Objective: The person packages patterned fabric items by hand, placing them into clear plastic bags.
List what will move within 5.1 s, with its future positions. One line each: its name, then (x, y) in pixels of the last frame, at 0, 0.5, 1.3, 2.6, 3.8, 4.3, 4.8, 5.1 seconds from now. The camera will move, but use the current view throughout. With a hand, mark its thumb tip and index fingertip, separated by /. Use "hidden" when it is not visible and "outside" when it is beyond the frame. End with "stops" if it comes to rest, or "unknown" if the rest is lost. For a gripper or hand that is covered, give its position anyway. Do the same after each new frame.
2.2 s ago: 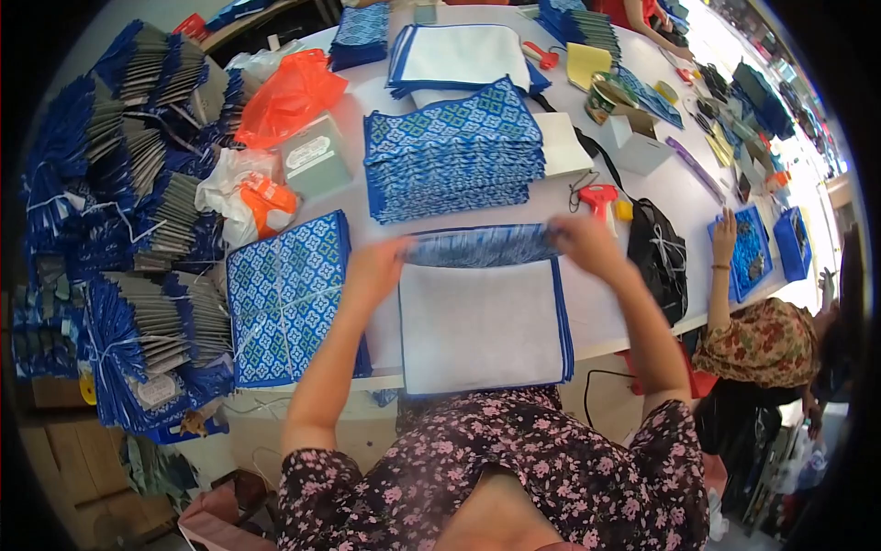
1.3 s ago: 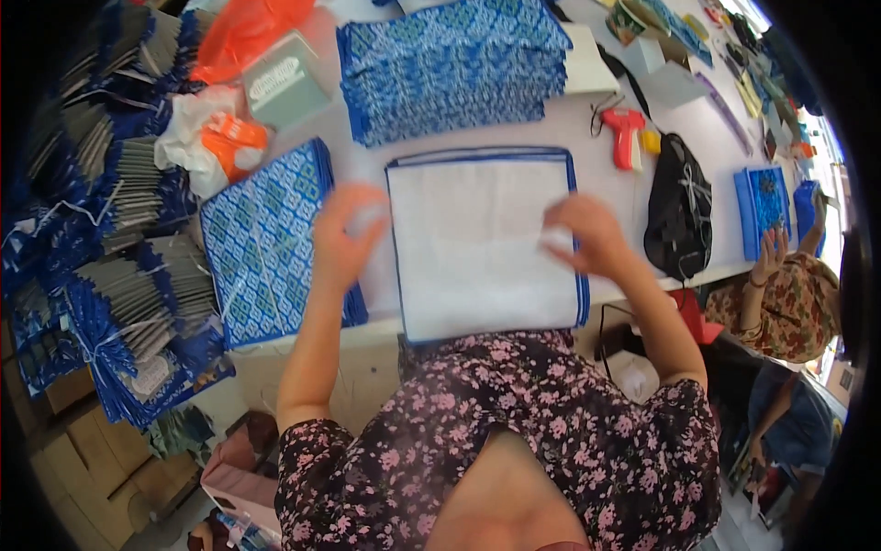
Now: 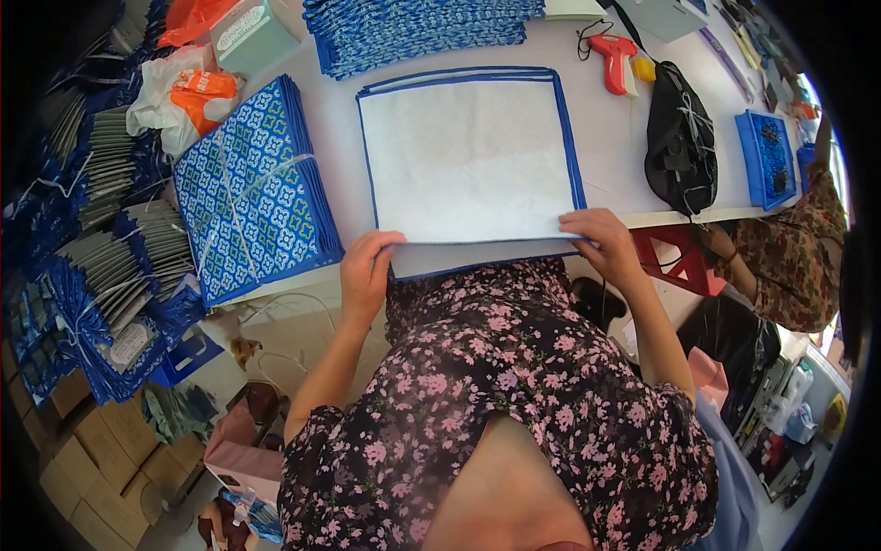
blue patterned cloth with white back: (468, 165) (476, 184) (471, 191) (473, 190) hidden outside stops
blue patterned cloth with white back: (475, 258) (475, 258) (475, 258) (475, 258) (475, 258) (475, 258) (467, 166) (472, 144)
left hand: (391, 249)/(397, 241) (380, 173)/(379, 158) (374, 167)/(356, 150) (458, 224)/(444, 169) outside (346, 104)/(333, 72) (410, 293)/(417, 276) (381, 249)/(390, 241)
right hand: (574, 243)/(566, 230) (562, 161)/(565, 163) (557, 153)/(568, 154) (489, 199)/(511, 134) outside (558, 167)/(548, 138) (540, 255)/(537, 250) (583, 242)/(575, 228)

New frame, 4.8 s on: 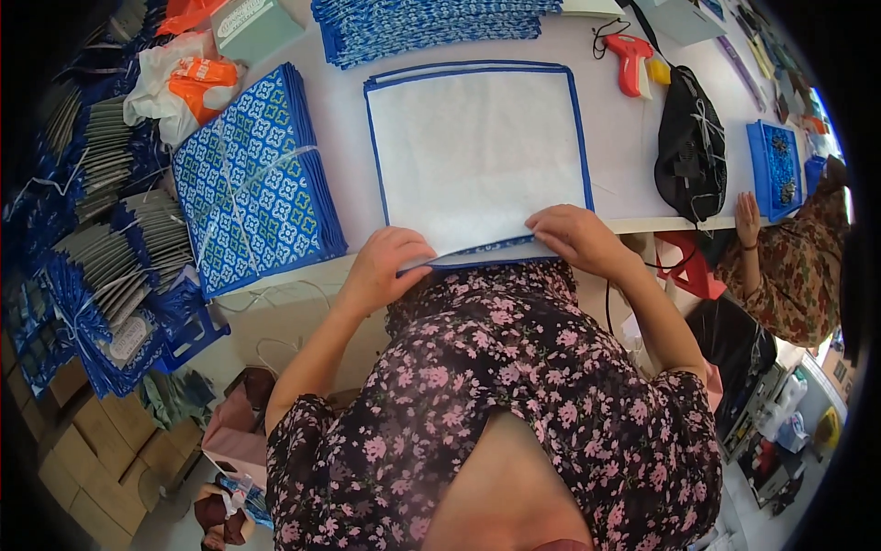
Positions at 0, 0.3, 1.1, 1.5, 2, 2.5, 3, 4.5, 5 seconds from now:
blue patterned cloth with white back: (478, 160) (481, 140) (491, 179) (492, 187) (494, 182) (468, 164) (480, 125) outside outside
left hand: (422, 271)/(429, 256) (397, 233)/(405, 225) (385, 160)/(371, 145) (385, 164)/(370, 147) (464, 198)/(458, 149) (444, 181)/(434, 136) (407, 166)/(427, 143) outside outside
right hand: (541, 239)/(538, 234) (580, 228)/(573, 215) (579, 134)/(588, 135) (581, 140)/(592, 140) (577, 141)/(590, 134) (500, 166)/(525, 111) (559, 156)/(543, 131) outside outside

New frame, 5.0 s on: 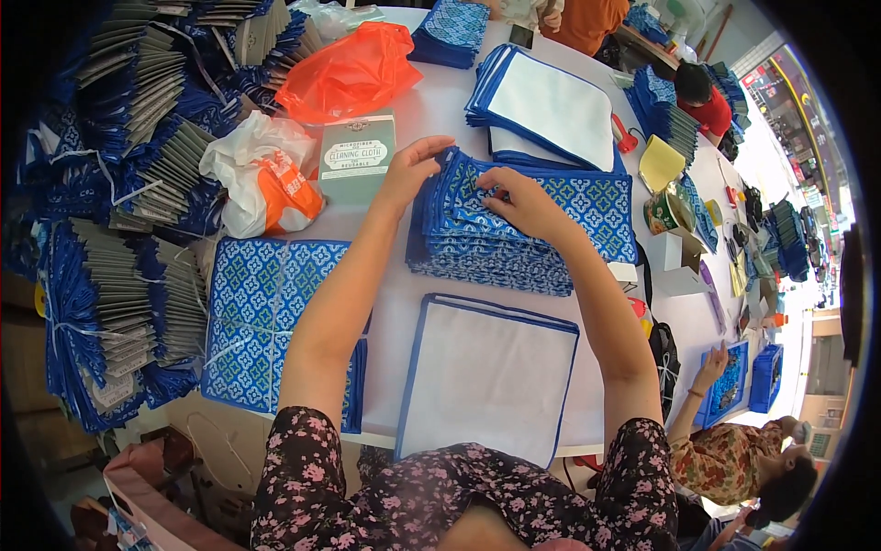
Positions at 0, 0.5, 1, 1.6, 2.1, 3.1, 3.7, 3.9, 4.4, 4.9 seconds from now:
blue patterned cloth with white back: (540, 204) (537, 205) (539, 208) (536, 205) (533, 202) (495, 217) (517, 236) (592, 290) stops
blue patterned cloth with white back: (489, 382) (489, 382) (489, 382) (489, 382) (489, 382) (489, 382) (489, 382) (489, 382) (491, 382) (507, 397)
left hand: (438, 164)/(451, 141) (436, 151)/(439, 141) (406, 156)/(408, 143) (425, 178)/(421, 163) (436, 182)/(433, 161) (396, 194)/(398, 155) (388, 193)/(392, 156) (367, 212)/(377, 176) (378, 375)/(393, 345) (402, 361)/(411, 342)
right hand: (485, 204)/(479, 187) (474, 204)/(455, 176) (441, 185)/(446, 178) (433, 184)/(452, 181) (439, 176)/(450, 175) (445, 203)/(473, 168) (439, 207)/(460, 173) (394, 312)/(403, 291) (430, 388)/(441, 375) (460, 377)/(471, 370)

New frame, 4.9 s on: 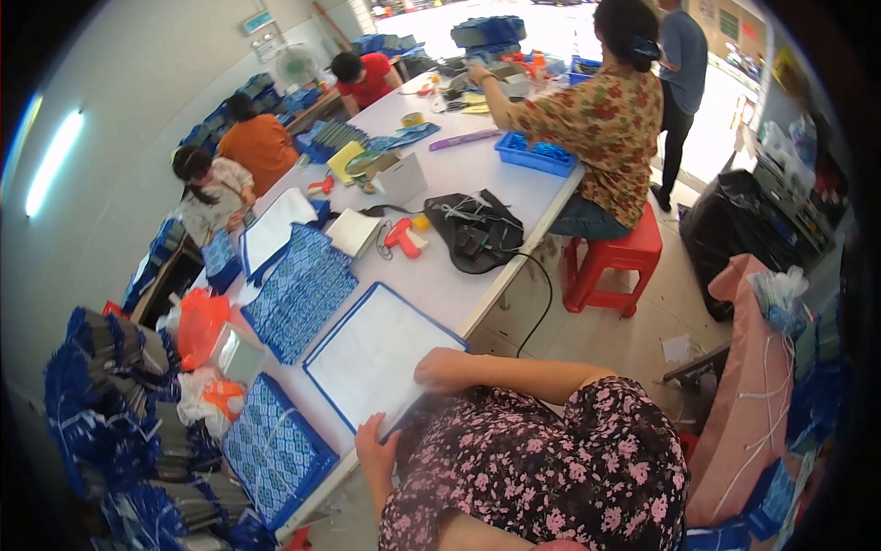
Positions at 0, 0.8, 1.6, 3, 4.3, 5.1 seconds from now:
blue patterned cloth with white back: (383, 361) (373, 349) (369, 362) (416, 355) (376, 385) (277, 273)
left hand: (392, 432)/(380, 417) (383, 422)/(382, 415) (341, 403)/(331, 397) (426, 380)/(389, 356) (384, 424)/(355, 401) (235, 323)/(239, 302)
right hand: (429, 394)/(429, 383) (461, 338)/(453, 336) (429, 291)/(433, 289) (456, 268)/(465, 259) (422, 382)/(397, 348) (339, 222)/(319, 223)

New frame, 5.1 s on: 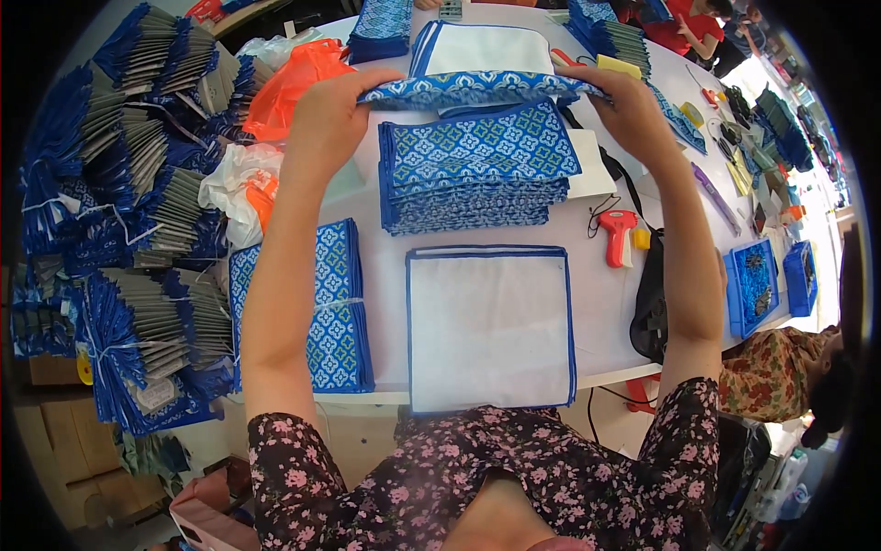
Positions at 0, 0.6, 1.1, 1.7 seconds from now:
blue patterned cloth with white back: (479, 91) (466, 147) stops
blue patterned cloth with white back: (490, 331) (490, 331) (471, 259) (579, 70)
left hand: (373, 112)/(398, 89) (380, 282)/(382, 255) (423, 347)/(426, 336) (511, 154)/(515, 151)
right hand: (590, 102)/(567, 79) (509, 313)/(508, 290) (502, 337)/(503, 331) (590, 158)/(593, 161)

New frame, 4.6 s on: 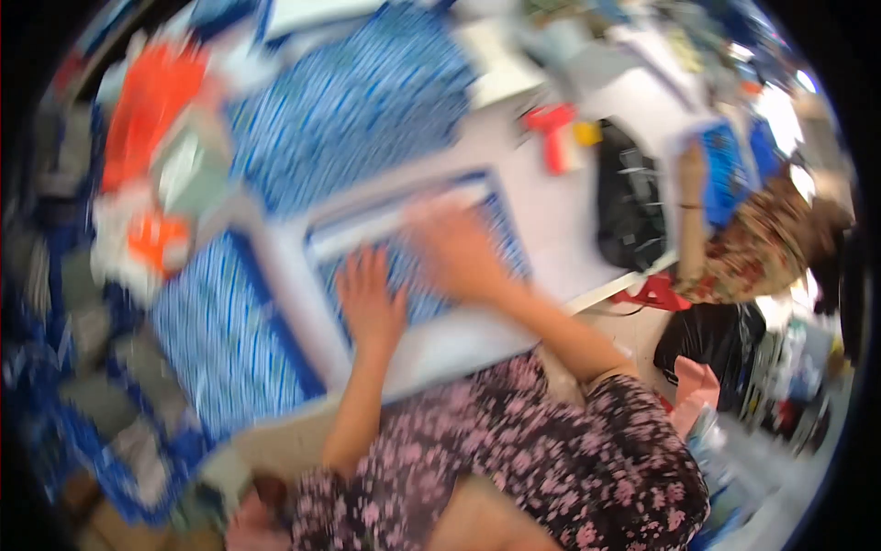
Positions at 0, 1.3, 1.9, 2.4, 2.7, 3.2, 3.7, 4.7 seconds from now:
blue patterned cloth with white back: (420, 275) (529, 250) (427, 136) hidden hidden hidden (446, 183) (446, 183)
blue patterned cloth with white back: (447, 344) (447, 344) (447, 344) (492, 334) (495, 334) (503, 348) (497, 325) (490, 335)
left hand: (394, 286)/(368, 248) (380, 275)/(416, 229) (343, 231)/(336, 192) (466, 425)/(470, 409) (460, 417)/(467, 407) (452, 422)/(457, 417) (412, 316)/(398, 304) (407, 322)/(385, 306)
right hand: (417, 251)/(406, 209) (641, 204)/(617, 183) (556, 158)/(525, 133) (558, 385)/(554, 378) (560, 372)/(558, 366) (593, 375)/(587, 371) (561, 270)/(566, 269) (559, 279)/(569, 275)

